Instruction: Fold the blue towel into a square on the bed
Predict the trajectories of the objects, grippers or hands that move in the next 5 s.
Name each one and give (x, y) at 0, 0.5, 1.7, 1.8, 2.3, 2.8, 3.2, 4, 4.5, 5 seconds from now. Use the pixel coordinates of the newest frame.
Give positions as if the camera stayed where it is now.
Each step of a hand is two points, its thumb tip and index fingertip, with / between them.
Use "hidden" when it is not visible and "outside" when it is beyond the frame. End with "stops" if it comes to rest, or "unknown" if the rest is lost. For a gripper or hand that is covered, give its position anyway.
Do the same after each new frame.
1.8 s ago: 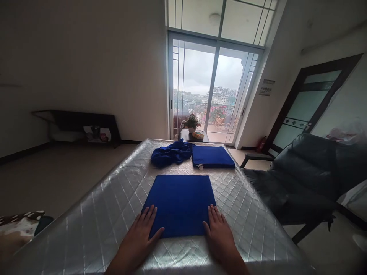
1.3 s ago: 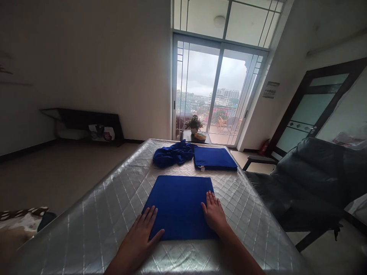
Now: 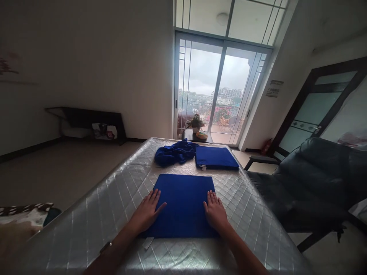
left hand: (164, 205)/(159, 192) (165, 205)/(160, 193) (199, 192)/(194, 183) (190, 190)/(184, 181) (171, 186)/(163, 178) unknown
right hand: (205, 203)/(209, 193) (204, 189)/(207, 182) (204, 190)/(207, 183) (204, 190)/(207, 183) (204, 190)/(208, 183) (202, 183)/(206, 177) stops

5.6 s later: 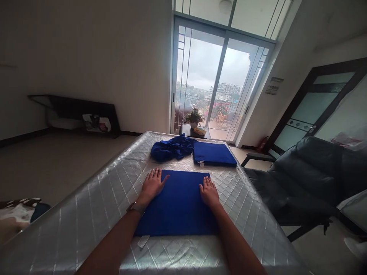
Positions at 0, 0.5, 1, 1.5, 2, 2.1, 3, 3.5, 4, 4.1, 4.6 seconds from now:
left hand: (168, 176)/(159, 169) (208, 188)/(205, 180) (179, 185)/(173, 176) (169, 183)/(162, 175) (169, 184)/(162, 175) (168, 183)/(161, 175) (176, 196)/(173, 184) (161, 195)/(157, 185) (163, 195)/(156, 183) (174, 200)/(168, 187) (195, 228)/(197, 207)
right hand: (201, 185)/(205, 178) (202, 188)/(203, 178) (201, 185)/(204, 178) (201, 185)/(204, 178) (201, 193)/(205, 184) (201, 194)/(205, 185) (202, 194)/(205, 184) (205, 196)/(208, 186) (204, 220)/(207, 206) stops

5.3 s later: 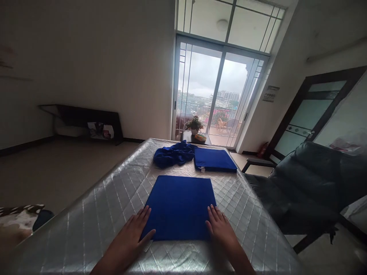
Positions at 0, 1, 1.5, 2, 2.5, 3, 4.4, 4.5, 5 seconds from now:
left hand: (155, 231)/(151, 209) (209, 209)/(208, 195) (183, 199)/(178, 188) (168, 197)/(163, 187) (167, 196)/(163, 187) (163, 192)/(157, 185) (173, 183)/(166, 176) (173, 183)/(166, 176) (169, 182)/(163, 176)
right hand: (207, 221)/(208, 208) (204, 201)/(204, 191) (203, 199)/(206, 190) (204, 194)/(206, 187) (203, 185)/(206, 179) stops

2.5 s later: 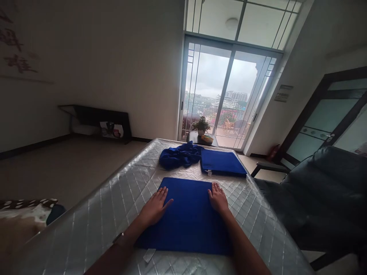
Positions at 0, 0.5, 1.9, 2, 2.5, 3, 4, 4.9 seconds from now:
left hand: (172, 200)/(168, 190) (168, 196)/(161, 187) (178, 187)/(171, 178) (178, 187)/(171, 178) (174, 185)/(168, 178) (182, 182)/(175, 176) (172, 185)/(165, 178) (178, 192)/(171, 183)

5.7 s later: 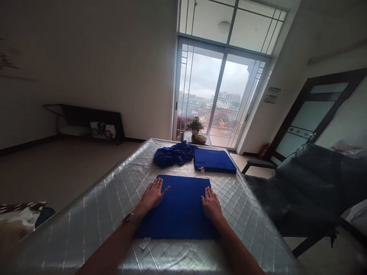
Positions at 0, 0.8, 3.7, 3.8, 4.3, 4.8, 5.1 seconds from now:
left hand: (168, 187)/(161, 179) (179, 201)/(175, 190) unknown
right hand: (203, 197)/(206, 189) (203, 197)/(206, 189) (219, 237)/(213, 238) (218, 237)/(213, 239) (218, 237)/(215, 245) (218, 235)/(218, 248) (217, 234)/(218, 246)

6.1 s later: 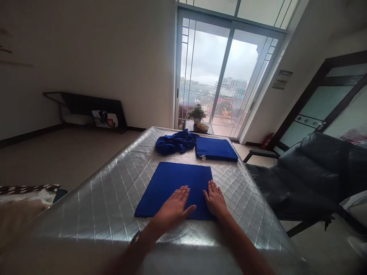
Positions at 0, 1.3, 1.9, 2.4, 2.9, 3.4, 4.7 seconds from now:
right hand: (205, 192)/(209, 182) (203, 183)/(207, 176) (202, 181)/(206, 175) (202, 182)/(206, 175) (203, 182)/(206, 175) (202, 182)/(206, 174) (202, 172)/(206, 167)

